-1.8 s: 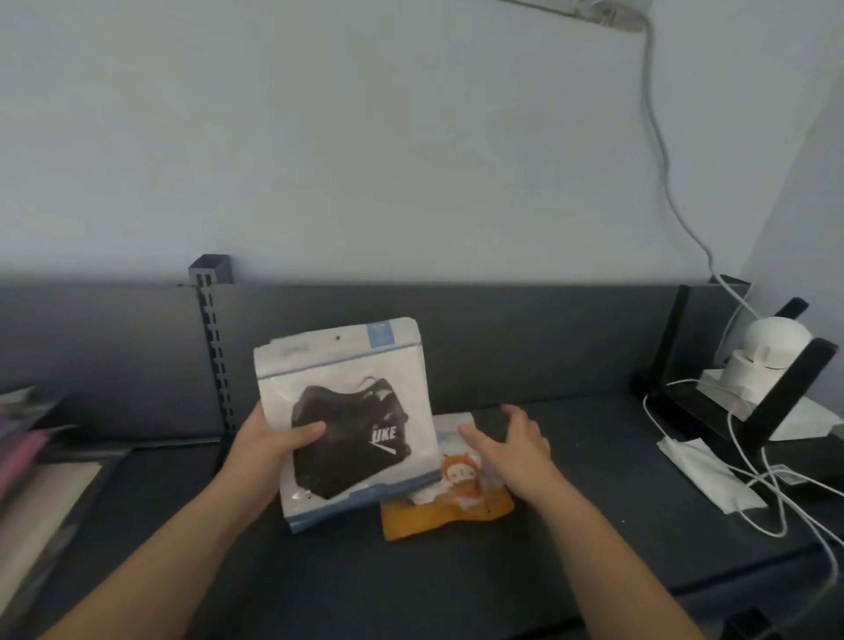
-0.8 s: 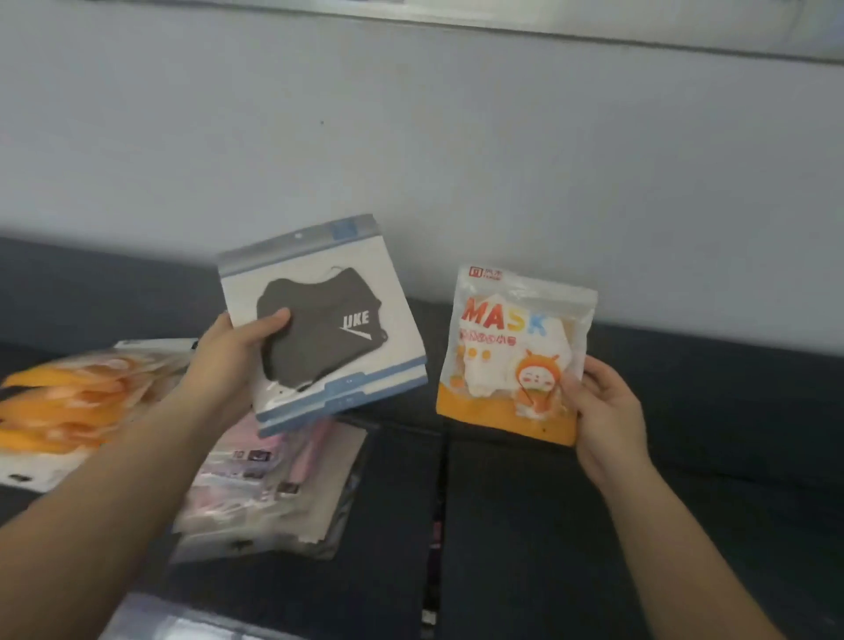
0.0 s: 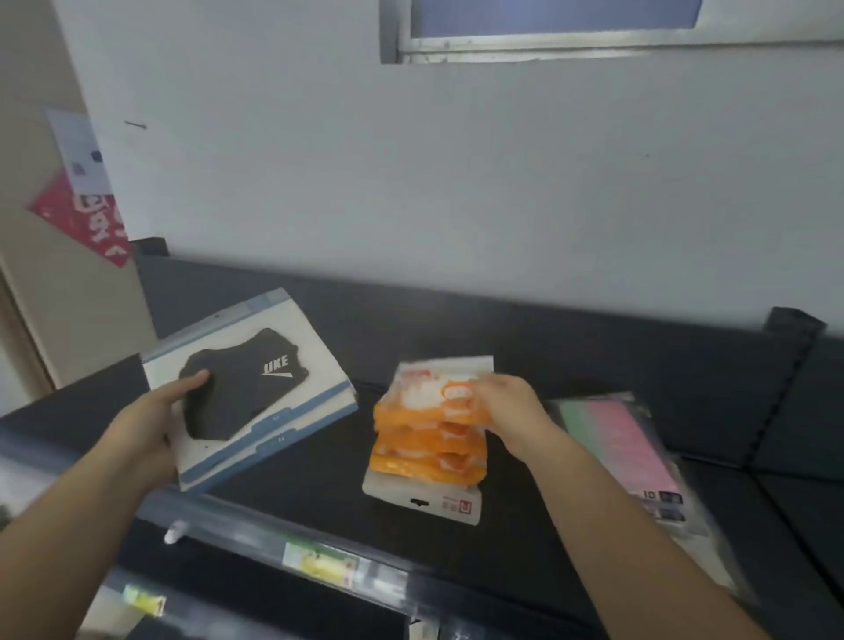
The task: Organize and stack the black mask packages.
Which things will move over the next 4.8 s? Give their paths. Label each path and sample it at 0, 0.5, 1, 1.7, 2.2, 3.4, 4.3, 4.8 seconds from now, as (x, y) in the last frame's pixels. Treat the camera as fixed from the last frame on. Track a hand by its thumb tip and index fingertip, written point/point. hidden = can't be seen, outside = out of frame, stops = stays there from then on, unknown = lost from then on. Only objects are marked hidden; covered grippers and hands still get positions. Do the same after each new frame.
black mask package: (244, 385) (253, 418) (264, 409) (271, 410) (271, 399) stops
orange mask package: (435, 396) (420, 394) (394, 389) (403, 390) (417, 398) (426, 396) stops
bunch of pastel mask packs: (633, 475) (633, 475) (633, 475) (633, 475) (633, 475) (646, 499) (655, 503) (584, 464)
left hand: (212, 376)/(227, 381) (219, 404)/(223, 417) (240, 341)/(197, 329) (273, 426)/(301, 405) (379, 382)/(390, 358) (623, 457)/(595, 447) (348, 351)/(350, 322) (257, 370)/(262, 342)
right hand: (460, 382)/(462, 378) (445, 389)/(463, 365) (393, 362)/(401, 336) (357, 396)/(371, 375) (431, 403)/(445, 382) (702, 488)/(715, 488) (485, 418)/(517, 386) (444, 366)/(443, 338)

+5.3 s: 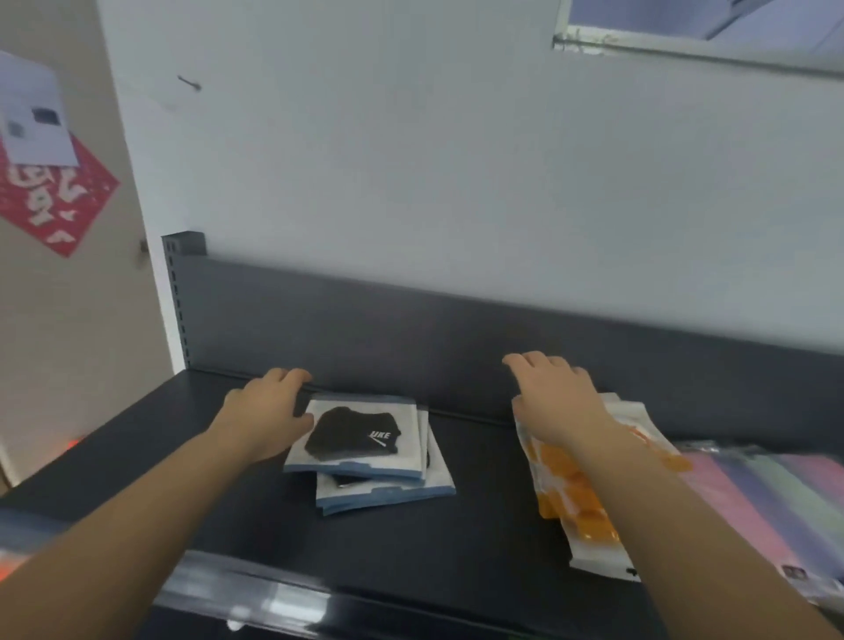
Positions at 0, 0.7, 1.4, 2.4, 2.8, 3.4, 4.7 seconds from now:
black mask package: (359, 435) (329, 429) (336, 432) (280, 422) (276, 412) (225, 401) (225, 396)
black mask package: hidden hidden hidden (373, 441) (456, 403) (299, 407) (248, 402)
black mask package: hidden hidden hidden hidden (290, 417) (290, 417) (259, 384)
left hand: (316, 411)/(308, 370) (245, 423)/(258, 385) (309, 417)/(309, 423) (254, 409)/(245, 386) (246, 412)/(248, 395) (258, 422)/(254, 385) (246, 414)/(259, 388)
right hand: (518, 393)/(507, 354) (356, 426)/(378, 395) (348, 451)/(389, 435) (396, 466)/(410, 435) (462, 460)/(488, 445) (347, 444)/(354, 416) (364, 416)/(357, 423)

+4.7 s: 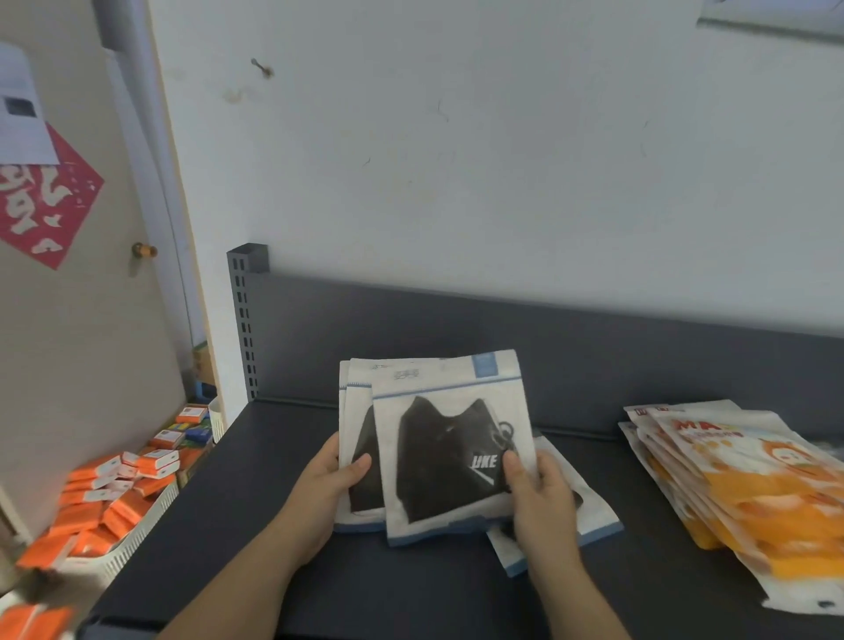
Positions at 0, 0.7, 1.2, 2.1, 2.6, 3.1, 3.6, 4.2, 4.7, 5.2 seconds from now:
black mask package: (452, 446) (406, 451) (403, 452) hidden hidden hidden hidden hidden hidden hidden
black mask package: (574, 504) (539, 505) (582, 413) (451, 452) (449, 448) (451, 450) (423, 448) (407, 459) stops
left hand: (367, 460)/(375, 427) (373, 457)/(366, 429) (374, 454)/(364, 428) (415, 494)/(399, 432) (411, 490)/(397, 441) (416, 496)/(399, 437) (393, 485)/(368, 463) (376, 471)/(335, 421) (372, 467)/(368, 429) (372, 462)/(357, 428)
right hand: (507, 455)/(501, 463) (538, 496)/(592, 465) (644, 434)/(638, 419) (482, 489)/(501, 436) (479, 497)/(498, 448) (486, 497)/(506, 436) (463, 498)/(478, 434) (443, 480)/(477, 445) stops

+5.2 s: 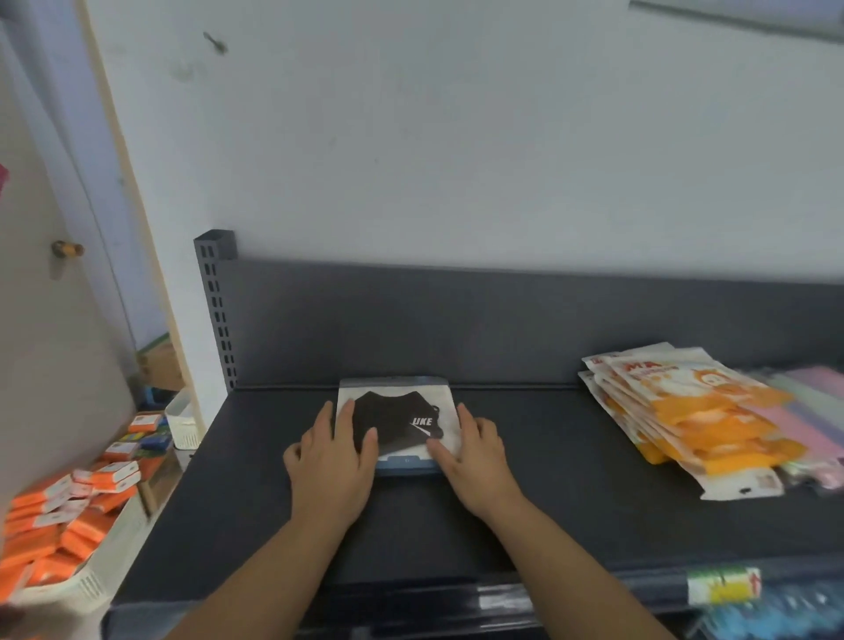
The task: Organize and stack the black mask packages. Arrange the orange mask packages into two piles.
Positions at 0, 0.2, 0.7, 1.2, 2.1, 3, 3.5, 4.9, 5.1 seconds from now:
black mask package: (397, 422) (400, 421) (385, 427) (369, 430) stops
orange mask package: (688, 384) (688, 384) (688, 384) (688, 384) (684, 385) (662, 358) (652, 365) (476, 380) (480, 380)
orange mask package: hidden hidden hidden hidden hidden hidden hidden (584, 388) (661, 322)
left hand: (370, 430)/(349, 401) (390, 445)/(370, 415) (486, 445)/(460, 394) (603, 459)/(568, 414) (649, 399)/(624, 366) (692, 383)/(638, 340) (674, 385)/(646, 355) (507, 393)/(477, 367) (506, 391)/(479, 368)
right hand: (431, 438)/(461, 402) (456, 447)/(487, 408) (548, 451)/(565, 406) (678, 458)/(667, 416) (769, 366)/(756, 353) (735, 376)/(740, 348) (743, 331)/(748, 294) (595, 389)/(612, 341) (677, 334)/(684, 320)

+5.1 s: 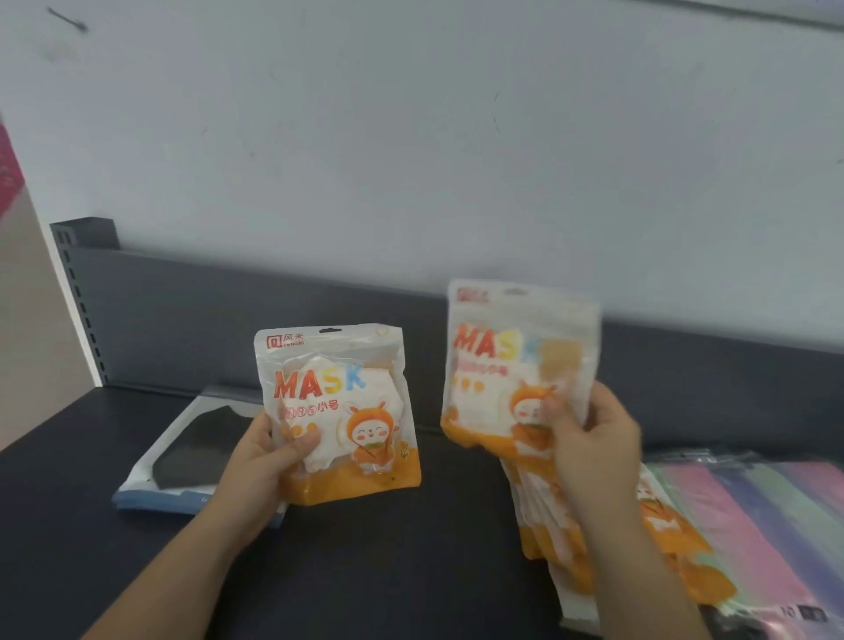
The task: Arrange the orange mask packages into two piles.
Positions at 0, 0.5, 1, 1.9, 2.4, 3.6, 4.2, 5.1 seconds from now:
orange mask package: (339, 413) (357, 404) (418, 350) hidden hidden hidden hidden hidden
orange mask package: (518, 373) (467, 406) (446, 444) (426, 461) (449, 473) (440, 520) stops
orange mask package: (655, 517) (655, 517) (655, 517) (655, 517) (678, 511) (737, 505) (714, 455) (434, 445)
orange mask package: hidden hidden hidden (671, 578) (671, 578) (632, 543) (575, 428) (405, 489)
left hand: (319, 433)/(313, 400) (354, 401)/(363, 382) (395, 440)/(393, 411) (401, 470)/(389, 423) (453, 435)/(448, 395) (558, 497)/(546, 496) (472, 395)/(478, 383) (389, 405)/(384, 420)
right hand: (550, 392)/(556, 374) (500, 412)/(505, 397) (447, 465)/(477, 420) (448, 480)/(461, 449) (513, 448)/(521, 407) (700, 484)/(732, 455) (671, 470)/(736, 416) (440, 435)/(462, 415)

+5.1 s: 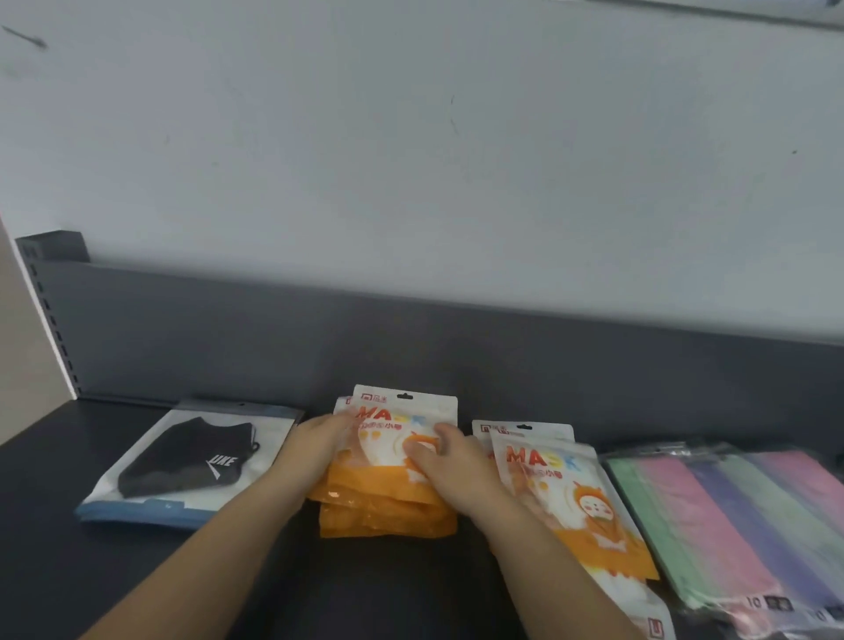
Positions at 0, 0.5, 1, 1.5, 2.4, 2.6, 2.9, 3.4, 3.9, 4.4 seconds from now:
orange mask package: (576, 504) (576, 504) (576, 504) (574, 510) (636, 487) (651, 460) (642, 442) (591, 425) (545, 519) (603, 419)
orange mask package: (633, 604) (633, 604) (633, 604) (633, 604) (587, 563) (566, 502) (532, 416) (529, 431) (502, 596) (495, 479)
left hand: (357, 408)/(353, 423) (371, 443)/(368, 429) (363, 376)/(335, 347) (574, 482)/(539, 439) (565, 511)/(527, 465) (542, 458)/(531, 437) (503, 404)/(489, 375) (430, 390)/(496, 395) (523, 511)/(535, 506) (475, 446)/(473, 420)
right hand: (408, 436)/(434, 416) (407, 437)/(433, 416) (457, 420)/(475, 392) (578, 479)/(591, 458) (657, 480)/(672, 454) (674, 465)/(686, 438) (664, 465)/(664, 436) (603, 461)/(587, 438) (578, 507)/(547, 465) (625, 445)/(617, 421)

